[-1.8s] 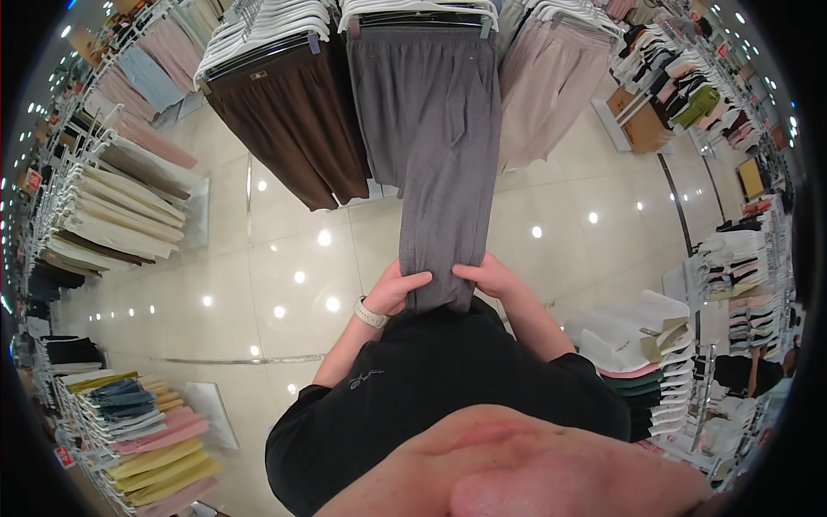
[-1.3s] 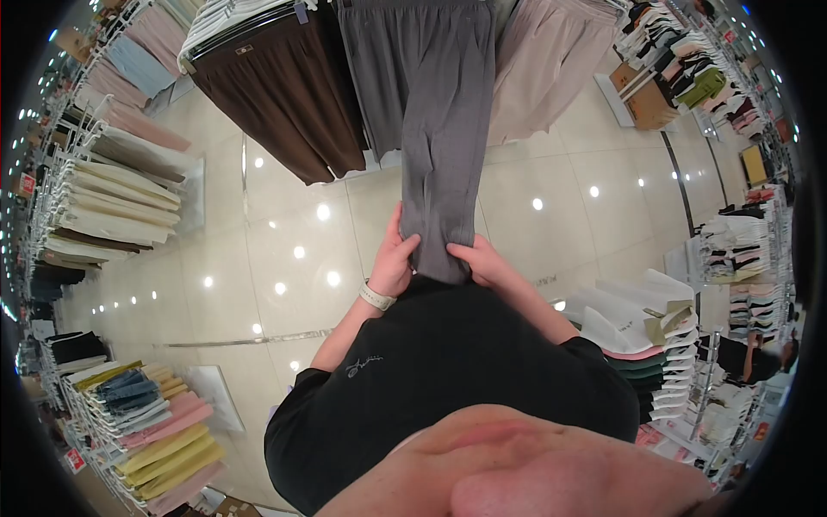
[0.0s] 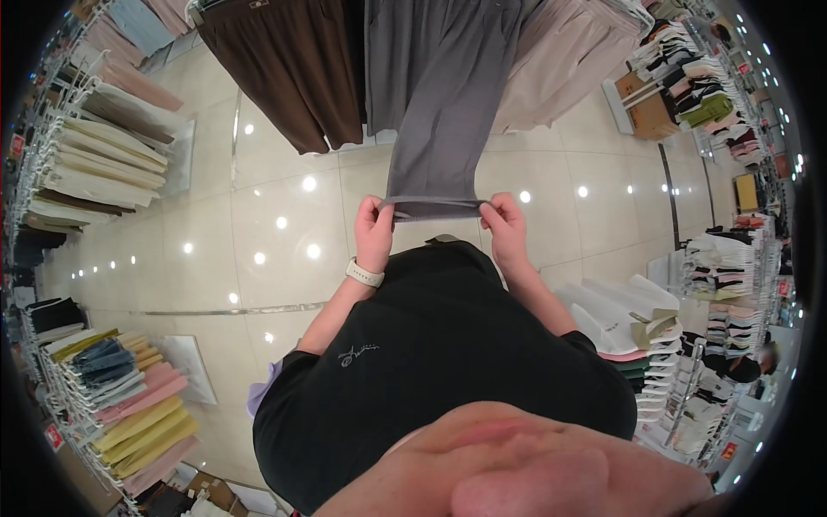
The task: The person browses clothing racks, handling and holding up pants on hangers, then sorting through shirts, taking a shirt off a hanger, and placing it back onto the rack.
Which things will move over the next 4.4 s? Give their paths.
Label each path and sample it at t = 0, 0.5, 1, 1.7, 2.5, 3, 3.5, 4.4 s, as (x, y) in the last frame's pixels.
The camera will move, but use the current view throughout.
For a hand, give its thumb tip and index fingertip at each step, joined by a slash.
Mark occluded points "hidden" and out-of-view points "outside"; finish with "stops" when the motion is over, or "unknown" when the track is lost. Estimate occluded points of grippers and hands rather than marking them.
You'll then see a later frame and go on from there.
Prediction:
gray pants: (442, 84) (446, 86) (445, 86) (453, 81) (452, 75) (443, 79) (447, 56) (442, 41)
brown pants: (295, 71) (295, 71) (295, 71) (295, 71) (295, 71) (295, 71) (295, 71) (283, 57)
left hand: (391, 205)/(386, 213) (389, 215)/(385, 215) (412, 230)/(411, 225) (426, 234)/(431, 229) (405, 223)/(411, 202) (408, 227)/(409, 221) (365, 206)/(366, 206) (225, 40)/(202, 37)
right hand: (483, 206)/(488, 210) (477, 231)/(480, 225) (503, 219)/(502, 207) (488, 220)/(483, 207) (502, 224)/(489, 212) (456, 221)/(461, 221) (449, 198)/(449, 195) (336, 19)/(343, 3)

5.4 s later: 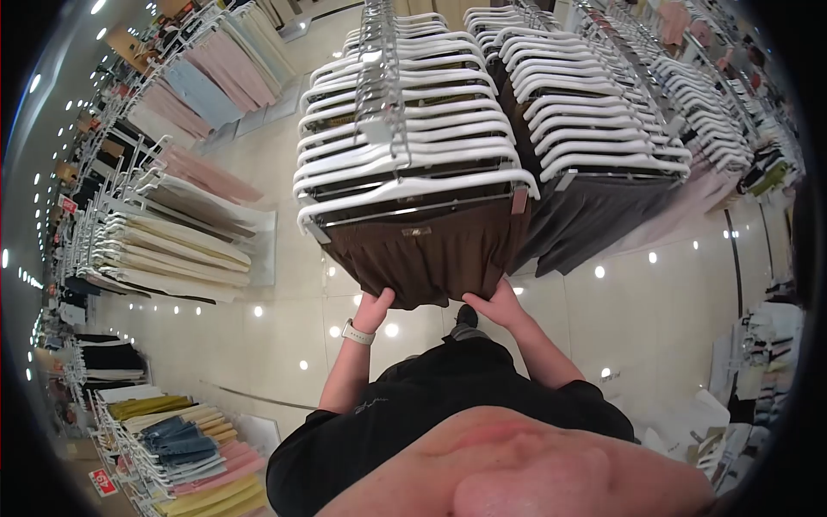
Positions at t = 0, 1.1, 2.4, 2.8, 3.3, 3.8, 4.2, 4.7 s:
brown pants: (426, 258) (429, 313) (443, 355) (437, 336) (427, 302) (403, 315) (416, 284) (424, 271)
left hand: (391, 288)/(386, 267) (426, 451)/(435, 436) (427, 467)/(437, 446) (416, 448)/(420, 432) (361, 426)/(356, 410) (376, 411)/(375, 383) (386, 408)/(394, 403) (383, 396)/(386, 391)
right hand: (467, 299)/(470, 276) (439, 451)/(440, 432) (488, 475)/(476, 455) (482, 448)/(479, 433) (501, 433)/(503, 409) (429, 433)/(419, 422) (398, 421)/(396, 409) (400, 404)/(406, 400)

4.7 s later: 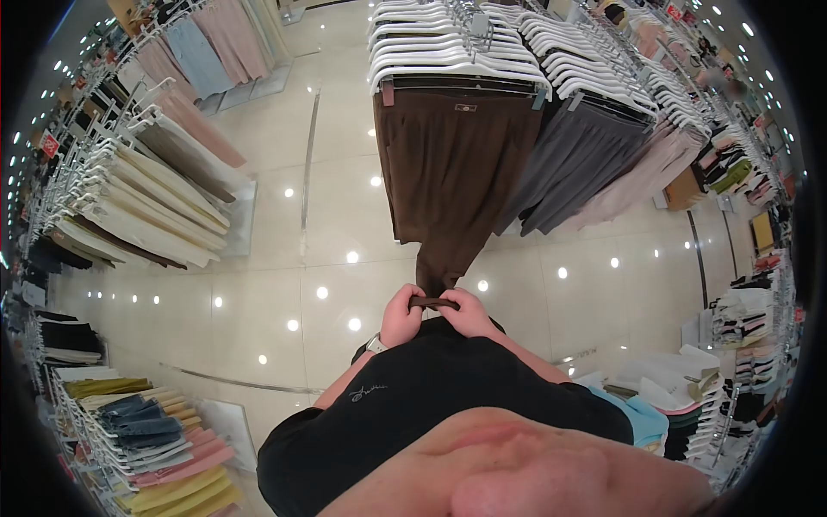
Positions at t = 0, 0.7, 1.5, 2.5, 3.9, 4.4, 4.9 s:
brown pants: (452, 184) (447, 186) (439, 195) (443, 189) (439, 206) stops
left hand: (417, 304)/(421, 297) (417, 300)/(417, 303) (424, 316)/(411, 304) (421, 313)/(413, 309) (390, 289)/(414, 285) stops
right hand: (437, 310)/(441, 307) (427, 324)/(435, 319) (426, 331)/(431, 333) (435, 309)/(444, 310) (465, 289)/(446, 289) stops

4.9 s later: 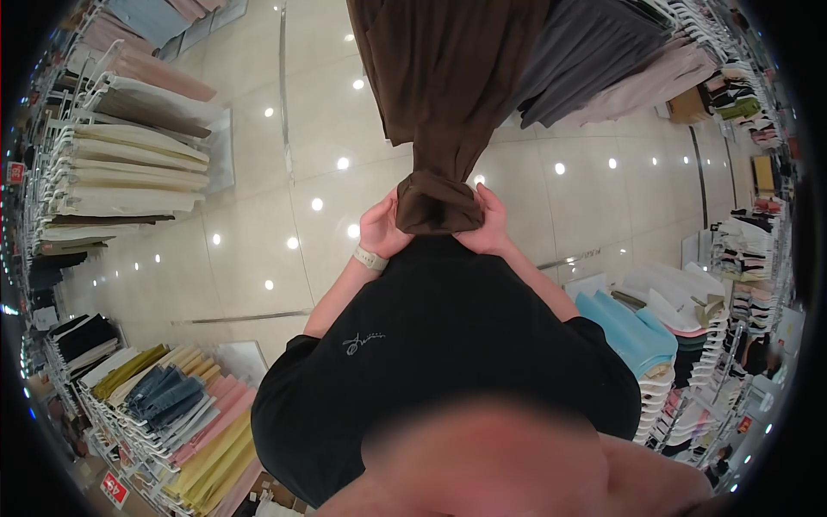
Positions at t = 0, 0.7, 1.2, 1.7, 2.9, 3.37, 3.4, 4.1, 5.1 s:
brown pants: (446, 84) (447, 83) (465, 56) (487, 33) (495, 20) (518, 40) (518, 40) hidden hidden
light blue T-shirt: (627, 331) (627, 331) (627, 331) (627, 331) (627, 331) (627, 331) (627, 331) (627, 331) (639, 342)
left hand: (389, 197)/(418, 177) (413, 202)/(411, 194) (422, 204)/(434, 182) (433, 176)/(433, 163) (491, 125)/(493, 129) (523, 199)/(519, 192) (530, 203)/(526, 195) (586, 315)/(580, 324) (686, 330)/(687, 339)
right hand: (479, 186)/(451, 183) (461, 213)/(466, 208) (479, 204)/(469, 190) (492, 171)/(487, 158) (541, 154)/(537, 153) (586, 254)/(582, 251) (589, 265)/(586, 262) (570, 379)/(572, 376) (634, 376)/(632, 378)

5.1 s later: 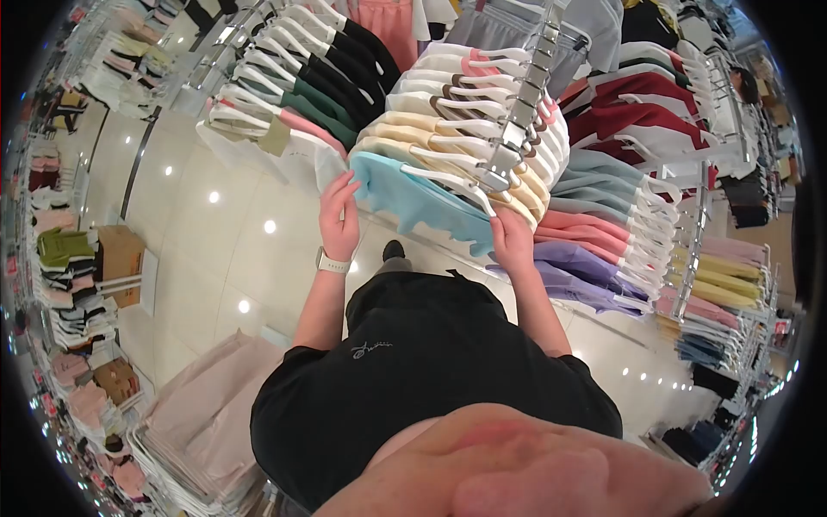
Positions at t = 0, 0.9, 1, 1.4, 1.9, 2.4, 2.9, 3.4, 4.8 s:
light blue T-shirt: (420, 204) (433, 215) (434, 222) (437, 237) (440, 237) (436, 230) (432, 237) (435, 233) (416, 269)
left hand: (351, 197)/(357, 182) (395, 184)/(397, 181) (396, 190)/(397, 187) (397, 200)/(395, 197) (396, 201)/(394, 200) (396, 195)/(393, 192) (385, 208)/(381, 206) (387, 200)/(380, 202) (363, 290)/(370, 269)
right hand: (491, 221)/(492, 213) (480, 230)/(494, 222) (485, 237)/(498, 227) (493, 238)/(502, 237) (495, 232)/(504, 231) (494, 227)/(503, 226) (493, 232)/(502, 229) (493, 228)/(503, 227) (448, 313)/(450, 292)

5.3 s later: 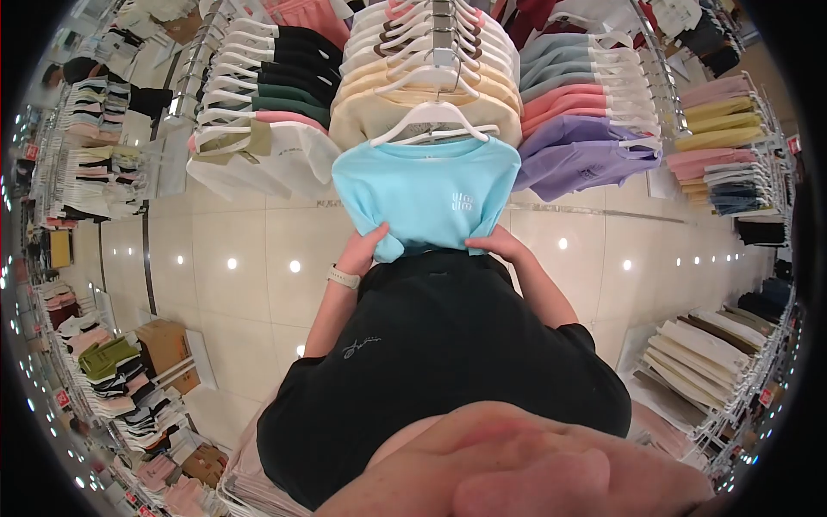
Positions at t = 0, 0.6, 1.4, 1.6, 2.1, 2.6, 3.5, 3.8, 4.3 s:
light blue T-shirt: (426, 194) (419, 187) (426, 173) (431, 171) (440, 147) stops
purple T-shirt: (584, 165) (584, 165) (584, 165) (584, 165) (584, 165) (584, 165) (598, 165) (591, 172) (580, 194)
left hand: (386, 226)/(384, 212) (358, 201)/(352, 191) (354, 211)/(353, 194) (388, 220)/(379, 211) (520, 234)/(516, 224) (546, 210)/(547, 190) (592, 142)/(585, 144) (589, 147)/(581, 150) (585, 203)/(574, 197)
right hand: (467, 241)/(465, 218) (470, 233)/(477, 215) (490, 223)/(489, 213) (491, 228)/(488, 218) (554, 218)/(545, 221) (622, 204)/(624, 198) (659, 159)/(656, 161) (654, 164)/(653, 167) (647, 190)/(637, 184)

